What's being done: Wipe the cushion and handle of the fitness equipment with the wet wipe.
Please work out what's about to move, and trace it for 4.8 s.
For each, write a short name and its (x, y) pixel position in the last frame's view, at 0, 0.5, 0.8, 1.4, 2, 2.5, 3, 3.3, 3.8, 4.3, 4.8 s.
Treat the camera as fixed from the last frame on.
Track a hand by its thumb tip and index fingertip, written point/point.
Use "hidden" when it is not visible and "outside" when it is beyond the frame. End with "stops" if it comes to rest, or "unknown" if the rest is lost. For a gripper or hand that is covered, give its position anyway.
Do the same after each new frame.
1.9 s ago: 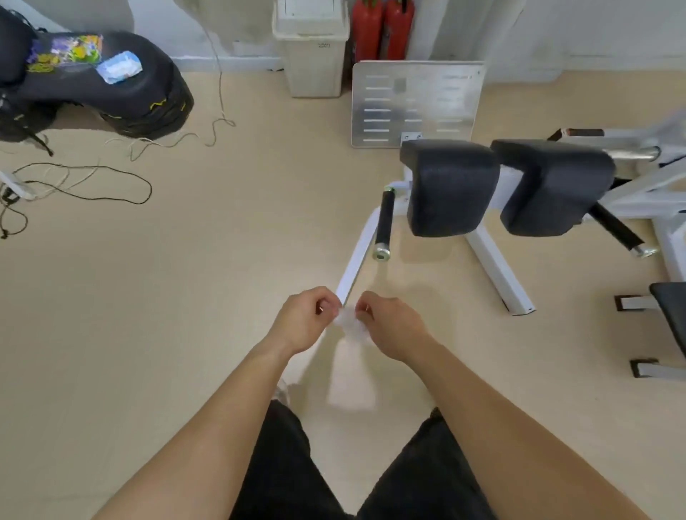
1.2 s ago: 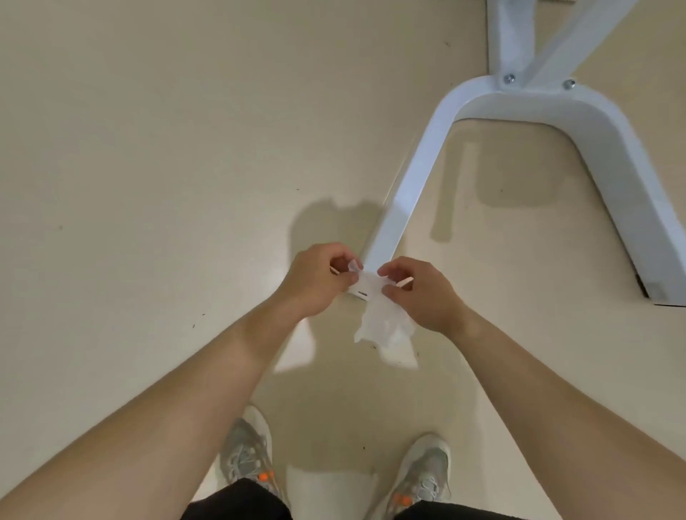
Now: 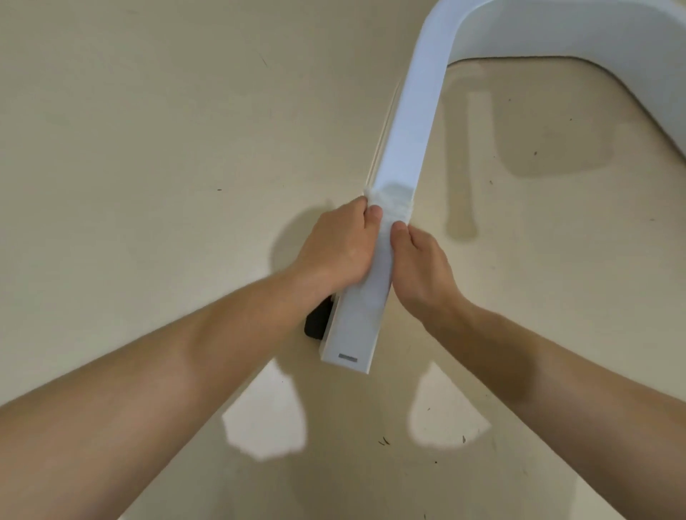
white wet wipe: (390, 206) (385, 227) (357, 317) (368, 286) (390, 204) (414, 114) (436, 32) (455, 1) outside (453, 0) (437, 48)
left hand: (371, 201)/(372, 224) (371, 228)/(361, 252) (342, 334)/(340, 313) (353, 293)/(349, 296) (371, 203)/(372, 228) (399, 106)/(397, 140) (423, 25)/(418, 57) outside/(438, 28) outside/(463, 1) outside/(432, 35) (421, 41)/(418, 79)
right hand: (401, 221)/(379, 248) (392, 229)/(382, 255) (360, 336)/(352, 340) (377, 300)/(360, 300) (401, 206)/(376, 232) (424, 111)/(400, 145) (448, 38)/(419, 66) (463, 14)/(431, 37) outside/(448, 25) (466, 8)/(437, 43) (427, 76)/(411, 107)

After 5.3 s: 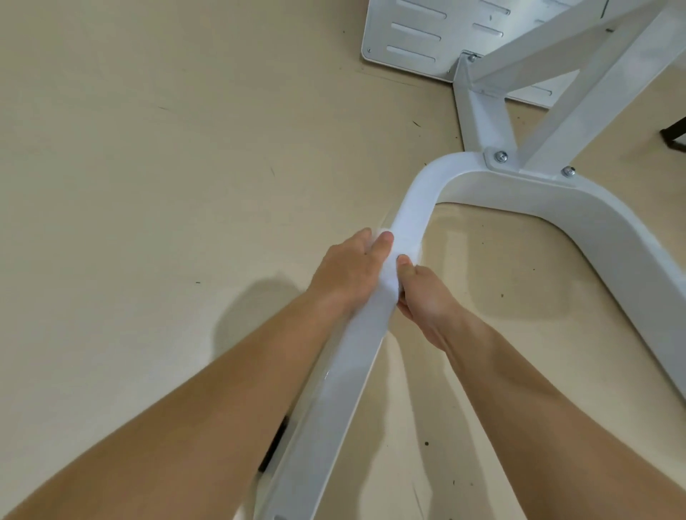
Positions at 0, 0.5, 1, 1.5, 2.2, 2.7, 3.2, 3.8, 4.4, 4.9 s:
white wet wipe: (393, 247) (326, 415) hidden hidden hidden hidden outside outside outside outside
left hand: (382, 233)/(376, 259) (318, 416)/(313, 419) unknown
right hand: (399, 254)/(374, 276) (330, 436)/(299, 445) unknown

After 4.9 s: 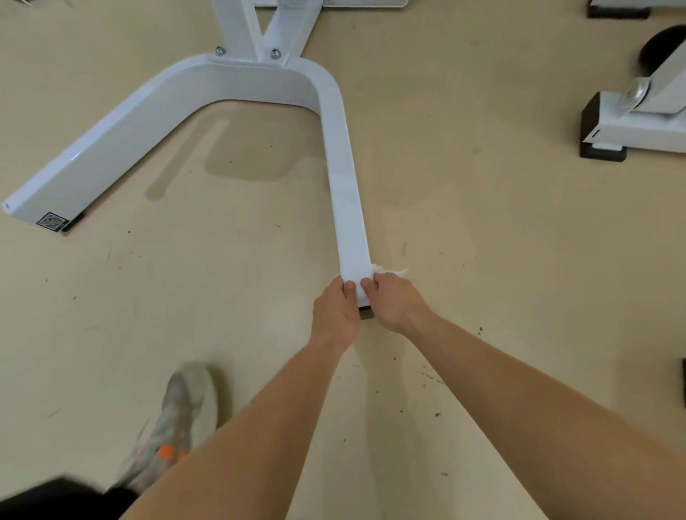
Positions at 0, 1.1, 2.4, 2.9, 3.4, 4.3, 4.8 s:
white wet wipe: (364, 276) (354, 225) (325, 79) (298, 62) (332, 84) (358, 261) (339, 147)
left hand: (345, 280)/(354, 294) (333, 234)/(343, 247) (323, 93)/(331, 103) unknown
right hand: (368, 277)/(369, 296) (360, 220)/(359, 237) (325, 74)/(331, 84) (299, 56)/(311, 63) (331, 80)/(342, 91) (362, 262)/(364, 258) (344, 139)/(347, 153)

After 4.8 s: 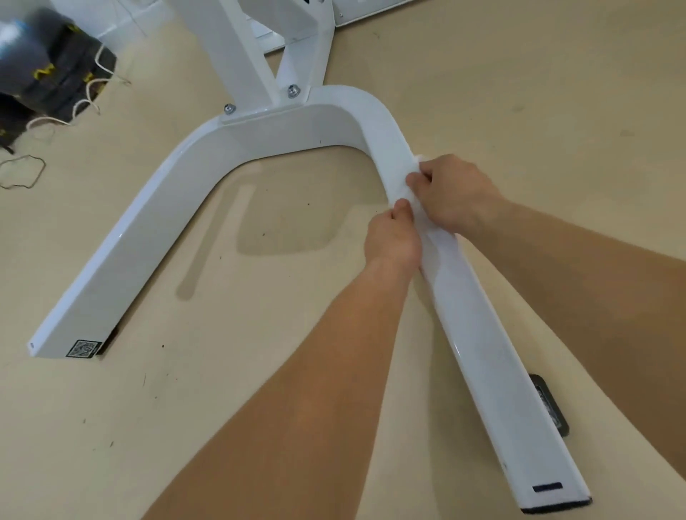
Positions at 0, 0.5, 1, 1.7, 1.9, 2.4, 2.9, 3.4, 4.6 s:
white wet wipe: (405, 185) (369, 104) (331, 88) (373, 108) (393, 145) (472, 311) outside hidden hidden
left hand: (400, 202)/(414, 221) (365, 117)/(371, 135) (341, 99)/(344, 113) (369, 120)/(373, 134) (388, 159)/(395, 173) (462, 338)/(472, 358) (661, 327)/(679, 321) unknown
right hand: (412, 173)/(418, 191) (374, 100)/(383, 112) (338, 80)/(343, 88) (379, 107)/(392, 124) (403, 147)/(404, 160) (489, 318)/(481, 308) outside unknown

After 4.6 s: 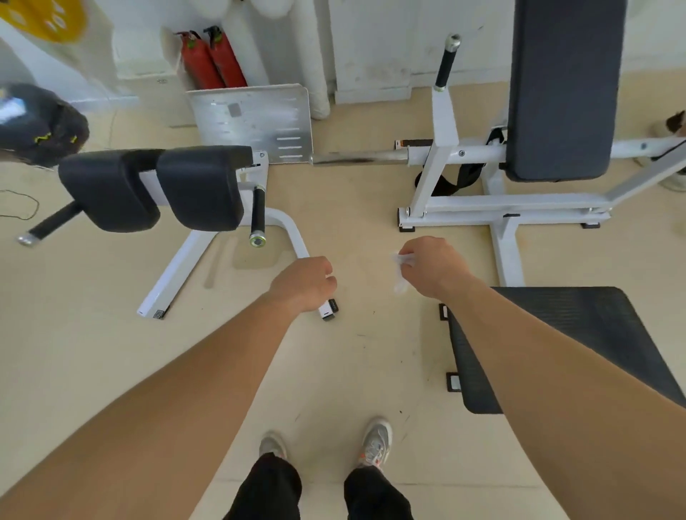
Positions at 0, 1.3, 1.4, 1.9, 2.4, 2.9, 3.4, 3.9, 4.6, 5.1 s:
white wet wipe: (402, 270) (271, 54) (260, 46) (193, 27) (144, 18) outside (199, 16) (202, 40) (248, 81) (238, 141)
left hand: (328, 276)/(328, 268) (227, 85)/(227, 96) (217, 82)/(220, 95) (152, 74)/(157, 78) (128, 57)/(140, 71) (147, 31)/(155, 46) (192, 42)/(196, 57) (202, 64)/(208, 77) (252, 98)/(252, 111) (246, 148)/(242, 157)
right hand: (412, 262)/(402, 262) (277, 39)/(272, 51) (261, 31)/(256, 44) (189, 14)/(186, 26) (137, 6)/(139, 20) outside (188, 11)/(193, 19) (192, 35)/(198, 39) (240, 78)/(245, 81) (235, 134)/(238, 136)

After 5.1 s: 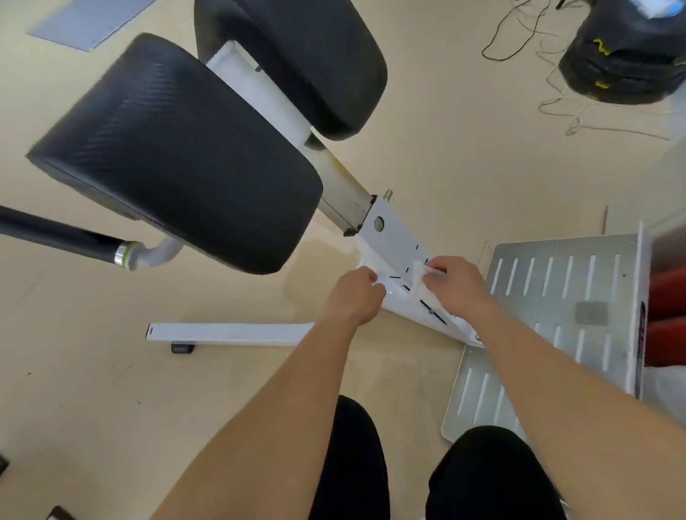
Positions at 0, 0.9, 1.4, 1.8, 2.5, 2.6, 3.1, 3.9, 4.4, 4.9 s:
white wet wipe: (413, 277) (373, 238) (367, 229) (353, 217) (337, 219) (338, 219) (338, 213) (331, 198) (340, 205) (342, 187)
left hand: (378, 285)/(372, 275) (344, 256)/(345, 243) (346, 242)/(340, 235) (352, 230)/(344, 219) (318, 225)/(317, 226) (323, 227)/(323, 225) (337, 215)/(332, 217) (326, 204)/(327, 212) (323, 223)/(329, 214) (313, 244)/(317, 228)
right hand: (434, 275)/(424, 279) (363, 272)/(376, 235) (368, 264)/(372, 228) (374, 249)/(358, 223) (354, 214)/(346, 212) (358, 218)/(347, 213) (362, 231)/(348, 207) (353, 218)/(335, 192) (355, 232)/(346, 200) (353, 220)/(349, 183)

